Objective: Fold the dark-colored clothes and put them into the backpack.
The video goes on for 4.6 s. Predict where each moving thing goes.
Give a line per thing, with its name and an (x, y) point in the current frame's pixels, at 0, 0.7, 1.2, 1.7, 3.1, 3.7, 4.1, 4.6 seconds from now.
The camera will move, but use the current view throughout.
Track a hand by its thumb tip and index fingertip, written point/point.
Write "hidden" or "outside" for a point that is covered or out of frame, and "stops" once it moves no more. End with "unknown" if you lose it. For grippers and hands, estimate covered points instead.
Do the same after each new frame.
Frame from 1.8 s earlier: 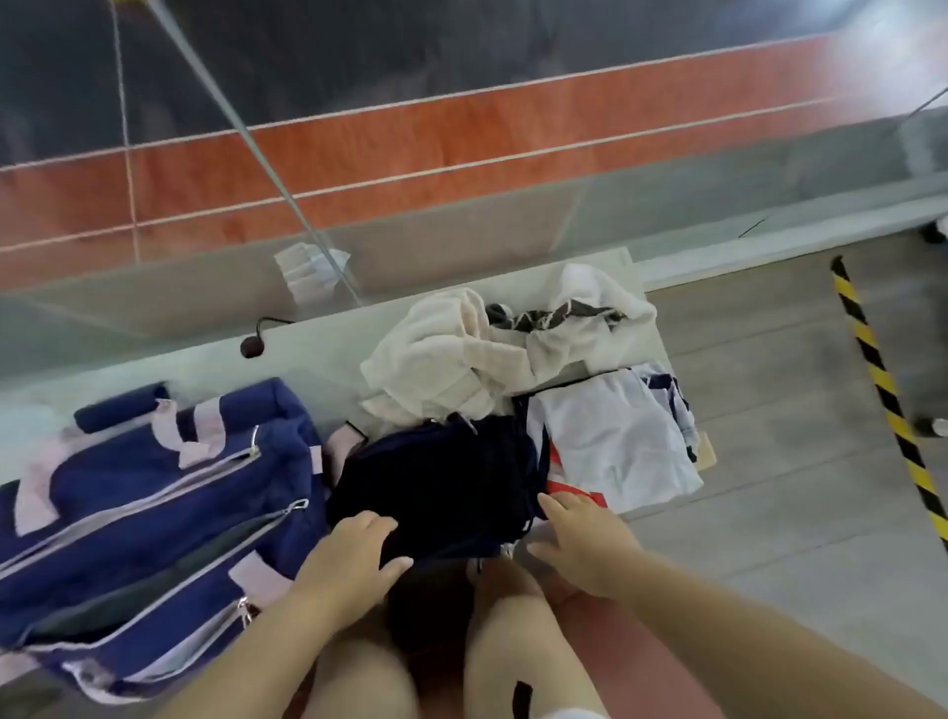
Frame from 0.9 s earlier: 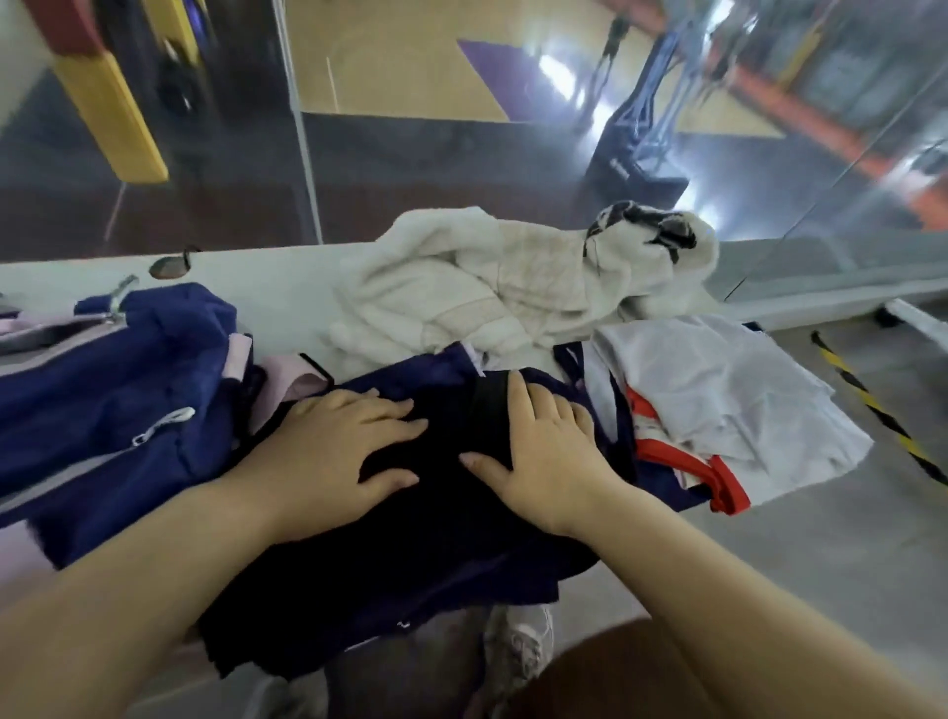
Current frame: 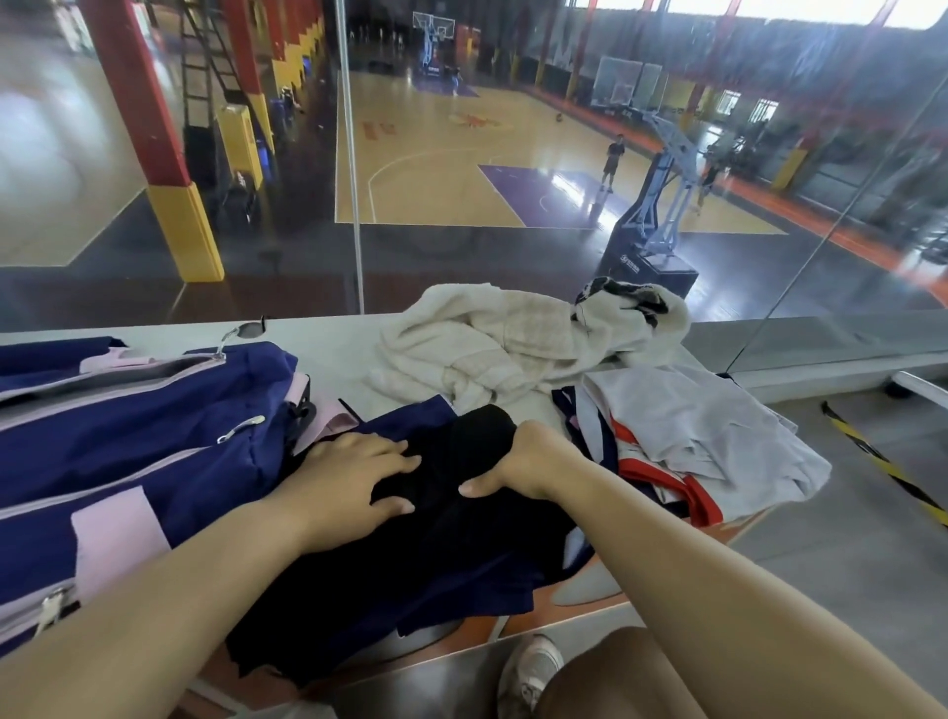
dark navy clothes: (430, 526) (440, 513) (443, 517) (432, 525) (438, 454) (407, 391) (180, 363) (179, 469)
navy duffel bag with pink straps: (133, 460) (133, 460) (133, 460) (133, 460) (133, 460) (133, 460) outside (15, 533)
left hand: (417, 500)/(427, 449) (430, 466)/(412, 364) (399, 439)/(422, 425) (395, 590)/(416, 430) (425, 475)/(433, 409) (177, 477)/(194, 475) outside/(15, 520) outside/(24, 492)
right hand: (460, 492)/(506, 464) (492, 424)/(480, 413) (522, 465)/(504, 421) (416, 639)/(464, 463) (465, 498)/(447, 393) (426, 443)/(425, 334) (205, 421)/(192, 286) (240, 508)/(174, 406)

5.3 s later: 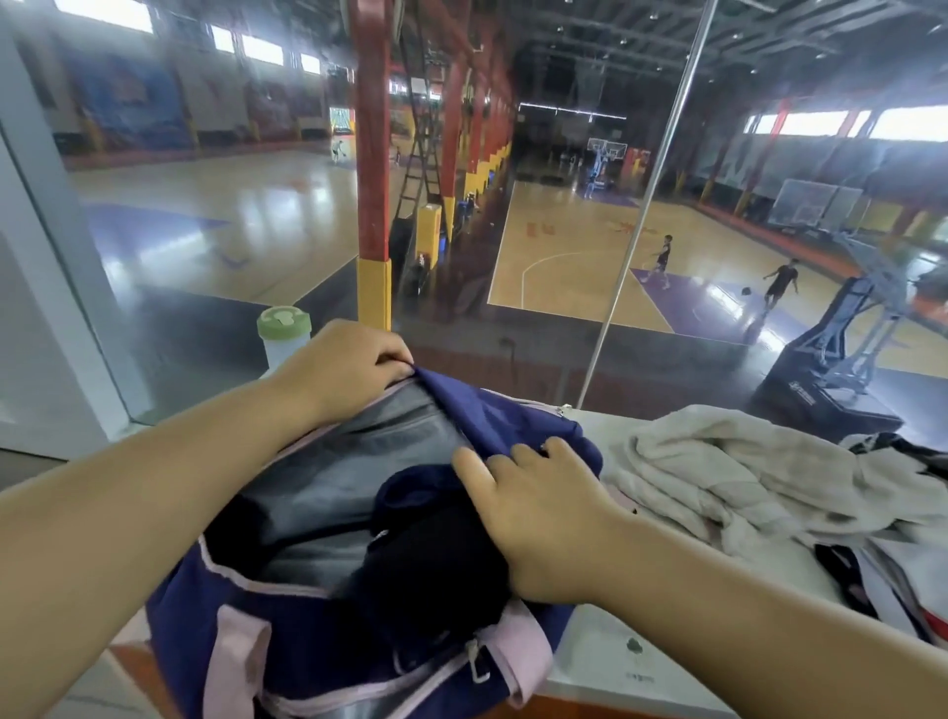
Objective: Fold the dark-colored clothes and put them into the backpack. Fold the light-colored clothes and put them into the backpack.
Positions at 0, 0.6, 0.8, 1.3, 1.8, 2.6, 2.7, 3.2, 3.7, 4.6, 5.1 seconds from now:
dark navy clothes: (437, 549) (427, 472) (421, 458) (399, 449) (396, 499) (522, 510) (522, 510) hidden hidden hidden hidden
white jersey with navy and red trim: (896, 586) (896, 586) (896, 586) (896, 586) (896, 586) (896, 586) (896, 586) (896, 586) outside outside outside
navy duffel bag with pink straps: (370, 541) (370, 543) (370, 533) (375, 521) (382, 522) (363, 540) (605, 507) stops
left hand: (411, 360)/(417, 369) (390, 610)/(343, 598) (369, 656)/(369, 621) (379, 686)/(405, 677) (351, 572)/(379, 569) (462, 534)/(475, 533) (527, 543)/(537, 545) (857, 673)/(843, 663) (942, 601)/(932, 589) outside outside
right hand: (514, 548)/(463, 454) (439, 496)/(496, 422) (419, 469)/(491, 423) (383, 400)/(410, 405) (443, 516)/(430, 446) (555, 524)/(531, 458) (624, 548)/(600, 487) outside outside outside outside

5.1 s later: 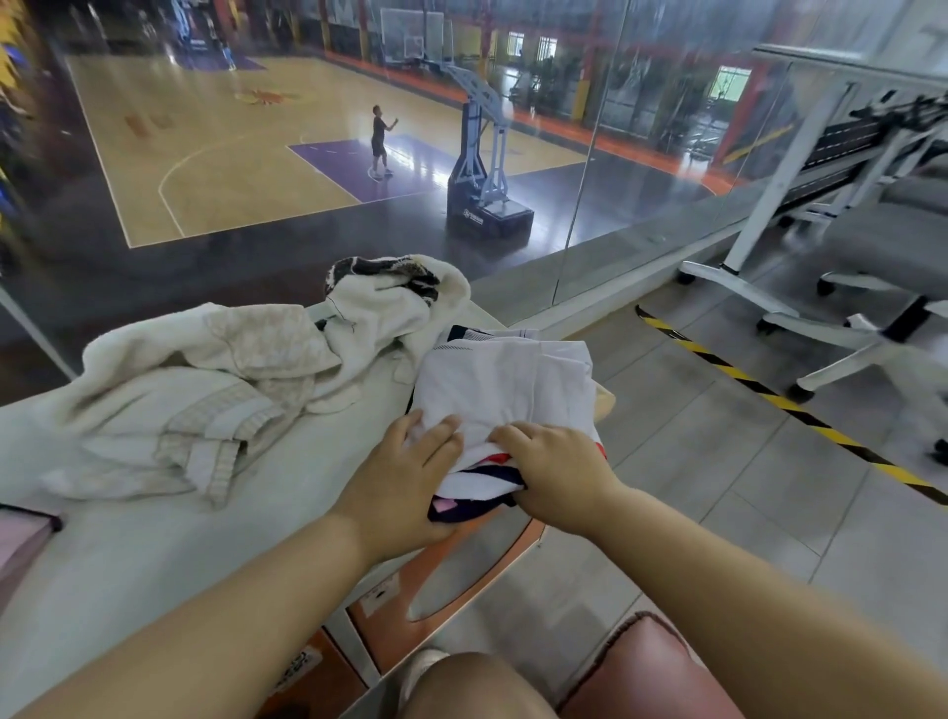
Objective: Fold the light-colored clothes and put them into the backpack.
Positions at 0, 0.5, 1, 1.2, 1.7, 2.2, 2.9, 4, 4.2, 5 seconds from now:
white jersey with navy and red trim: (504, 415) (503, 412) (477, 441) (473, 480) (461, 444) (454, 436) (452, 461) outside hidden hidden
navy duffel bag with pink straps: (21, 546) (21, 546) (21, 546) (21, 546) (21, 546) (21, 546) (21, 546) outside outside outside
left hand: (470, 523)/(456, 447) (433, 506)/(436, 470) (442, 483)/(407, 490) (464, 538)/(453, 491) (433, 442)/(439, 414) (432, 444)/(416, 431) (443, 511)/(438, 423) outside unknown
right hand: (517, 492)/(505, 458) (492, 532)/(501, 448) (488, 499)/(482, 456) (494, 504)/(486, 465) (472, 455)/(453, 352) (468, 453)/(461, 425) (476, 520)/(437, 369) outside outside unknown

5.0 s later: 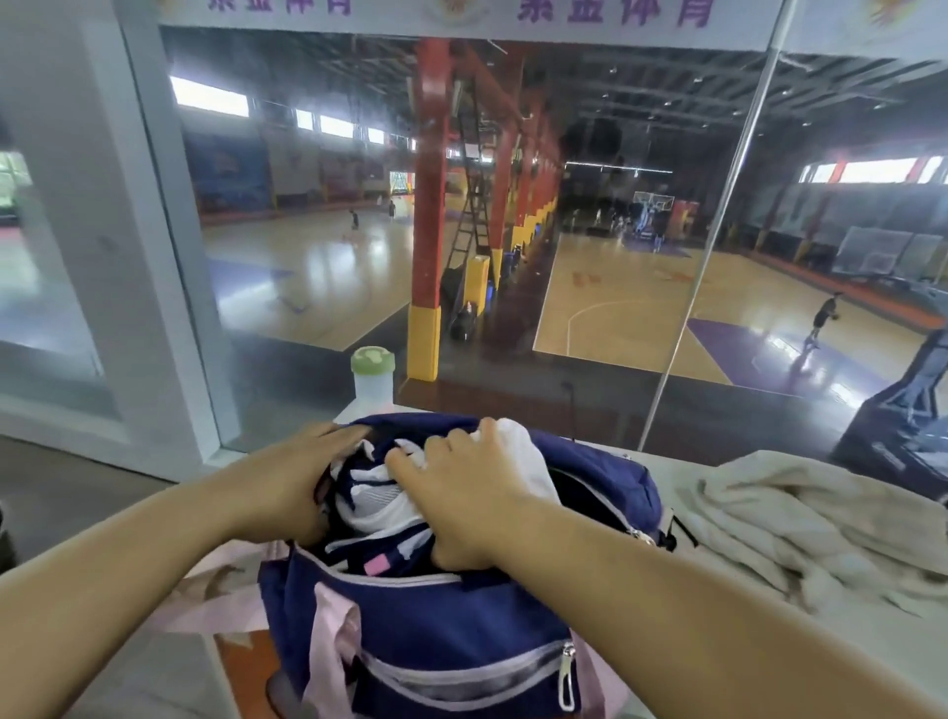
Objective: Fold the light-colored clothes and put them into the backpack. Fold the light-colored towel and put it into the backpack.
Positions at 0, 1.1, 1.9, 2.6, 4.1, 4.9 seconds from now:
white jersey with navy and red trim: (422, 497) (398, 518) (398, 494) stops
navy duffel bag with pink straps: (459, 571) (474, 564) (438, 514) stops
cream houndstooth towel: (807, 526) (807, 526) (807, 526) (840, 526) (821, 591) (814, 595)
left hand: (327, 526)/(384, 443) (322, 516)/(359, 432) (619, 545)/(605, 516) (839, 552)/(809, 492) (880, 612)/(814, 574) (794, 537)/(773, 486)
right hand: (428, 527)/(403, 452) (416, 553)/(392, 477) (731, 580)/(710, 541) outside (904, 535)/(917, 524) (932, 560)/(921, 560)

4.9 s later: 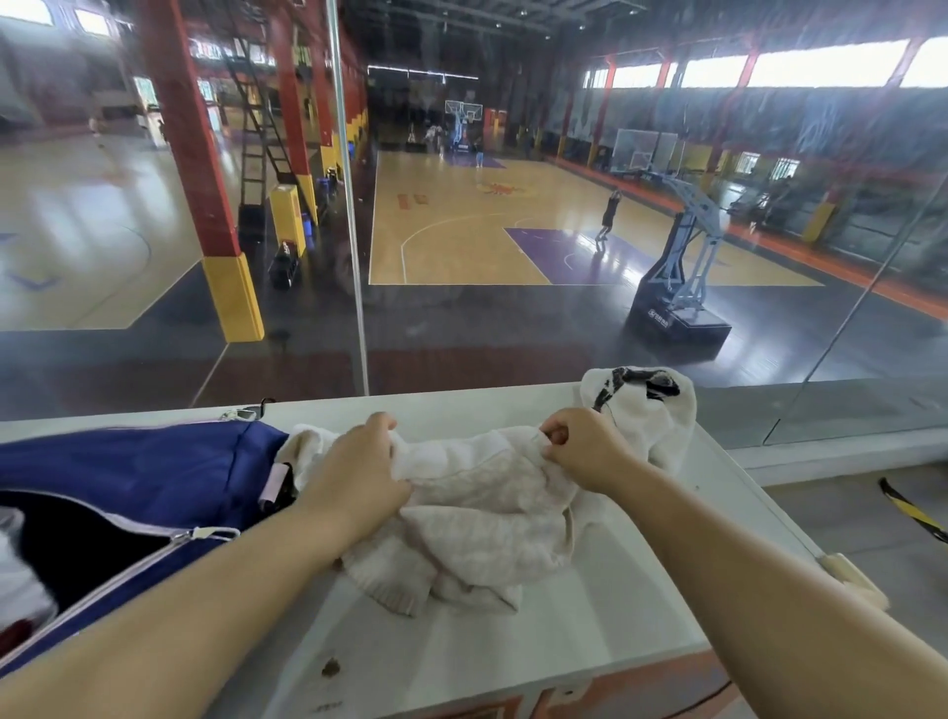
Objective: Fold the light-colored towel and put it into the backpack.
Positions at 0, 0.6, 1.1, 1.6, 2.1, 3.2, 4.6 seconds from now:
cream houndstooth towel: (459, 511) (476, 480) (484, 448) (448, 449) (486, 514) (503, 459) (477, 559)
left hand: (405, 474)/(395, 421) (403, 418)/(404, 398) (413, 371)/(390, 360) (344, 290)/(319, 261) (341, 384)/(338, 359) (197, 139)/(229, 149) (309, 326)/(303, 347)
right hand: (546, 447)/(540, 448) (631, 436)/(613, 411) (681, 369)/(650, 343) (717, 257)/(683, 223) (746, 354)/(711, 321) outside/(940, 192) (695, 332)/(692, 349)

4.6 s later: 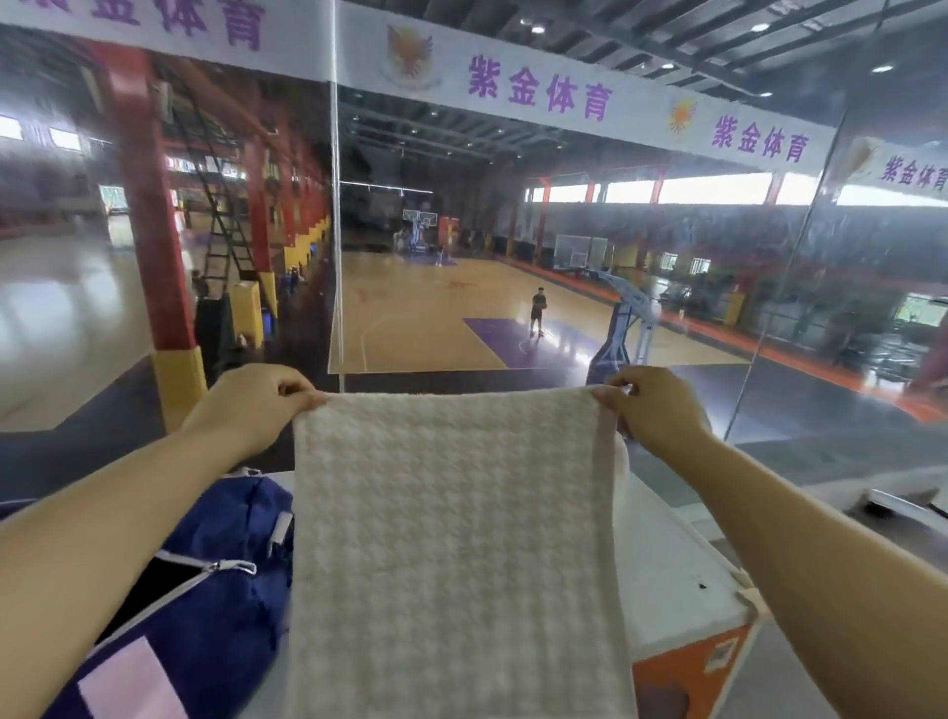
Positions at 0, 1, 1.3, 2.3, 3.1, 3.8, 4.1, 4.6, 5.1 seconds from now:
cream houndstooth towel: (456, 563) (463, 558) (460, 549) (467, 559) (473, 568) (471, 578) (467, 565) (484, 536) (470, 445)
left hand: (328, 390)/(324, 405) (420, 519)/(416, 515) (438, 650)/(427, 624) (357, 671)/(379, 643) (367, 514)/(376, 511) (386, 518)/(390, 512) (375, 524)/(385, 514) (520, 460)/(511, 458) (452, 351)/(453, 348)
right hand: (600, 385)/(600, 398) (533, 477)/(531, 469) (545, 604)/(543, 585) (601, 598)/(614, 604) (569, 492)/(602, 500) (541, 491)/(542, 472) (534, 470)/(548, 466) (535, 468)/(540, 439) (566, 388)/(576, 379)

